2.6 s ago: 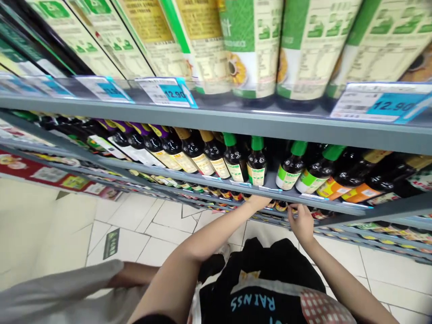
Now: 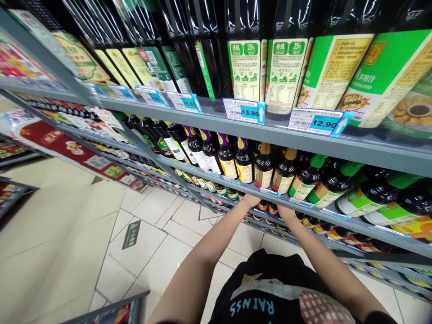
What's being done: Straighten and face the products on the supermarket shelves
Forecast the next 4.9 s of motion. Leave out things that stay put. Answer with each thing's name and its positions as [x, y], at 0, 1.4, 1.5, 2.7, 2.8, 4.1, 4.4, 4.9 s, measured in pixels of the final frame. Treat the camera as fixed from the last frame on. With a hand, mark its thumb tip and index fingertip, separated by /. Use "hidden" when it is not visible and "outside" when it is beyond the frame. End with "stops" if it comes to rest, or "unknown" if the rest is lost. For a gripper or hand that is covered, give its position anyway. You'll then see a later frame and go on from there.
right hand: [279, 201]/[276, 193] outside outside outside outside outside outside [431, 197]/outside

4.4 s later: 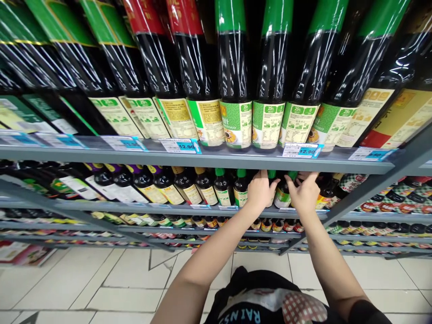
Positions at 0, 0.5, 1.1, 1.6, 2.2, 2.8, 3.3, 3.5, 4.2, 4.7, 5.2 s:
left hand: [277, 180]/[266, 170] [278, 180]/[268, 171] [277, 181]/[267, 169] [244, 194]/[245, 178] [227, 175]/[216, 167] [228, 174]/[220, 171] [160, 176]/[163, 168] [176, 172]/[174, 163] [180, 173]/[174, 166] [183, 174]/[178, 169] [182, 185]/[174, 175]
right hand: [288, 176]/[303, 170] [285, 178]/[295, 174] [285, 180]/[297, 170] [286, 185]/[298, 172] [236, 177]/[250, 170] [235, 178]/[245, 172] [219, 194]/[227, 180] [191, 182]/[207, 167] [191, 170]/[207, 167] [191, 173]/[203, 170] [222, 202]/[236, 195]

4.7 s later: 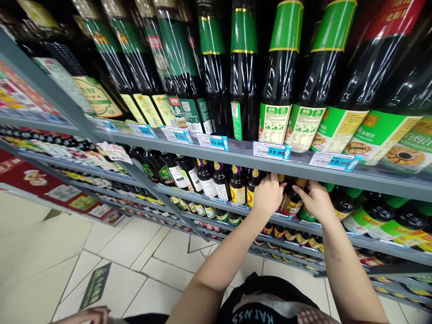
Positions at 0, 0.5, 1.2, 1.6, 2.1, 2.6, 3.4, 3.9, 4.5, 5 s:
purple-necked sauce bottle with yellow label: [254, 188] [254, 188] [254, 188] [254, 188] [254, 188] [255, 191] [260, 194] [263, 195] [275, 195] [276, 191]
purple-necked sauce bottle with yellow label: [238, 185] [238, 185] [238, 185] [238, 185] [238, 185] [239, 187] [245, 189] [247, 190] [257, 192] [258, 185]
left hand: [284, 184]/[275, 177] [291, 198]/[288, 186] [308, 199]/[299, 179] [309, 209]/[311, 196] [237, 175]/[235, 163] [236, 176]/[236, 167] [240, 172]/[237, 169] [244, 173]/[238, 170] [246, 175]/[237, 171] [202, 163]/[201, 156]
right hand: [294, 185]/[299, 182] [327, 223]/[368, 223] [317, 220]/[356, 209] [324, 221]/[354, 203] [311, 241]/[325, 226] [241, 174]/[263, 173] [249, 173]/[260, 178] [250, 175]/[262, 178] [251, 175]/[263, 177] [211, 175]/[225, 165]

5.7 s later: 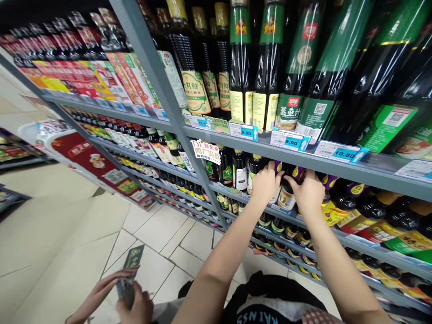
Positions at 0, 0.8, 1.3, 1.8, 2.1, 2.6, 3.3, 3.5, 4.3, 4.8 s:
dark sauce bottle with white and lime label: [240, 171] [240, 171] [240, 171] [238, 174] [238, 175] hidden hidden hidden [227, 163] [226, 166]
dark sauce bottle with dark green label: [227, 168] [227, 168] [227, 168] hidden hidden hidden hidden hidden [217, 162] [216, 168]
left hand: [282, 172]/[273, 167] [281, 175]/[275, 166] [243, 200]/[242, 190] [236, 162]/[234, 150] [240, 164]/[240, 154] unknown
right hand: [289, 175]/[305, 172] [295, 177]/[306, 174] [265, 186]/[273, 168] [244, 159]/[266, 156] [249, 162]/[264, 160] [248, 163]/[263, 162] [253, 166]/[261, 162] [253, 166]/[262, 163] [213, 156]/[222, 148] [219, 167]/[224, 156]

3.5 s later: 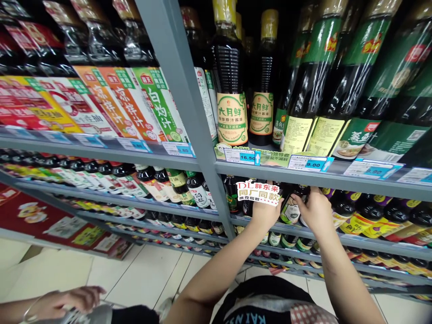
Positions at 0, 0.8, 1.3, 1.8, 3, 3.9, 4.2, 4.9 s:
left hand: [282, 198]/[273, 182] [243, 186]/[245, 175] [260, 184]/[254, 177] [259, 191]/[258, 180] unknown
right hand: [297, 193]/[304, 187] [249, 190]/[256, 177] [261, 203]/[268, 190] [263, 205]/[284, 192] [250, 212]/[255, 198] [294, 226]/[314, 208] [337, 291]/[331, 272] outside/[381, 300]

